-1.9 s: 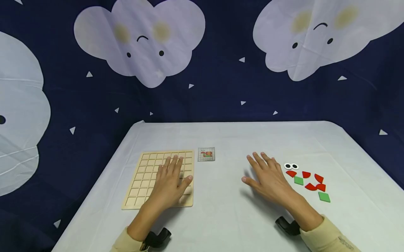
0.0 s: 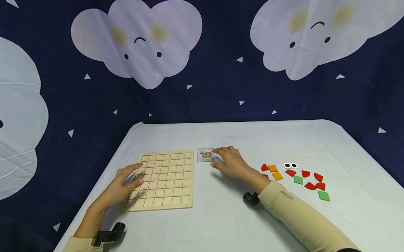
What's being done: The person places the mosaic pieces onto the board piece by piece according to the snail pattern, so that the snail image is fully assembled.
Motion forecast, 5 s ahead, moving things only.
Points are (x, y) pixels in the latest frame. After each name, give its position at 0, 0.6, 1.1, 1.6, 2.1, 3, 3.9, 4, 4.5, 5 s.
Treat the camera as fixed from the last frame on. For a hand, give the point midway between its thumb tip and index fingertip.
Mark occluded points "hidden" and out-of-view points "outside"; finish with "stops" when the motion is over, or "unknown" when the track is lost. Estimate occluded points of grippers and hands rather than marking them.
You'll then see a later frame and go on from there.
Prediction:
wooden grid board: (162, 180) (162, 180) (162, 180) (162, 180) (162, 180) (174, 181) (205, 181) (208, 181) (216, 181) (224, 181)
snail pattern card: (206, 155) (206, 155) (206, 155) (205, 155) (206, 155) (213, 158) (243, 158) (245, 158) (255, 158) (259, 158)
left hand: (143, 172) (139, 173) (137, 175) (135, 177) (134, 179) (147, 182) (177, 183) (180, 183) unknown
right hand: (212, 157) (207, 154) (205, 154) (205, 155) (206, 157) (215, 160) (245, 159) (248, 160) (258, 159) (261, 159)

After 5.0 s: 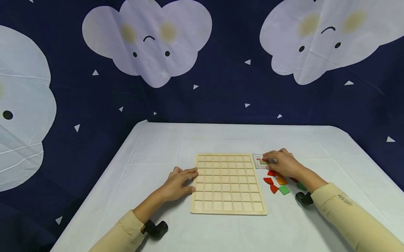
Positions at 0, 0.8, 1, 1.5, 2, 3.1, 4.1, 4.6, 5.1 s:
red quarter-circle tile: (294, 178) (294, 178) (294, 178) (294, 178) (294, 178) (292, 180) (289, 176) (263, 169) (246, 167)
right hand: (265, 163) (266, 162) (268, 160) (277, 162) (292, 174) (293, 182) (288, 178) (264, 170) (246, 169)

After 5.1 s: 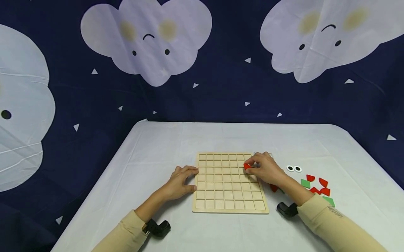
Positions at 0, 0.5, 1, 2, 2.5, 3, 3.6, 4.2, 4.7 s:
red quarter-circle tile: (268, 179) (268, 179) (268, 179) (268, 179) (268, 179) (268, 179) (266, 181) (266, 179) (249, 175)
right hand: (246, 168) (242, 170) (242, 171) (268, 176) (271, 179) (270, 182) (265, 182) (265, 179) (248, 176)

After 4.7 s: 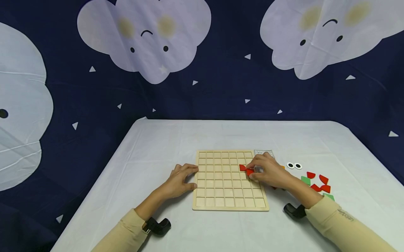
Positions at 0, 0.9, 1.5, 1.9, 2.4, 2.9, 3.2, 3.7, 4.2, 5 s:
orange square tile: (280, 168) (280, 168) (280, 168) (280, 168) (280, 168) (280, 166) (280, 166) (269, 162) (241, 162) (235, 166)
right hand: (248, 174) (243, 176) (258, 167) (280, 166) (283, 168) (282, 167) (283, 167) (272, 164) (243, 164) (236, 168)

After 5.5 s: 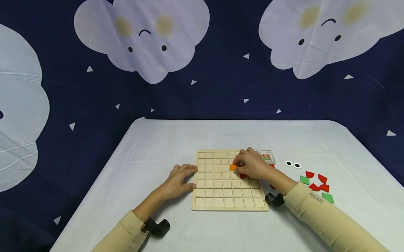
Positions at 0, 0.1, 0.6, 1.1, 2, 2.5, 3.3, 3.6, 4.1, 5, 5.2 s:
orange square tile: (282, 177) (282, 177) (282, 177) (282, 177) (282, 177) (281, 177) (262, 168) (245, 168) (235, 172) stops

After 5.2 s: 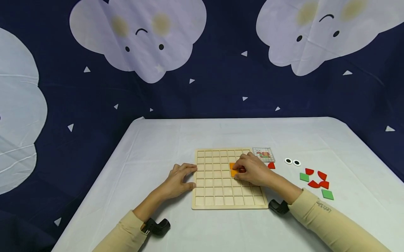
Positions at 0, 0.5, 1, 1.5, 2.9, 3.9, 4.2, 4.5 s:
red quarter-circle tile: (314, 184) (314, 184) (314, 184) (314, 184) (312, 187) (307, 187) (307, 189) (304, 187)
right hand: (234, 174) (239, 171) (277, 166) (309, 171) (315, 190) (307, 188) (308, 190) (306, 187)

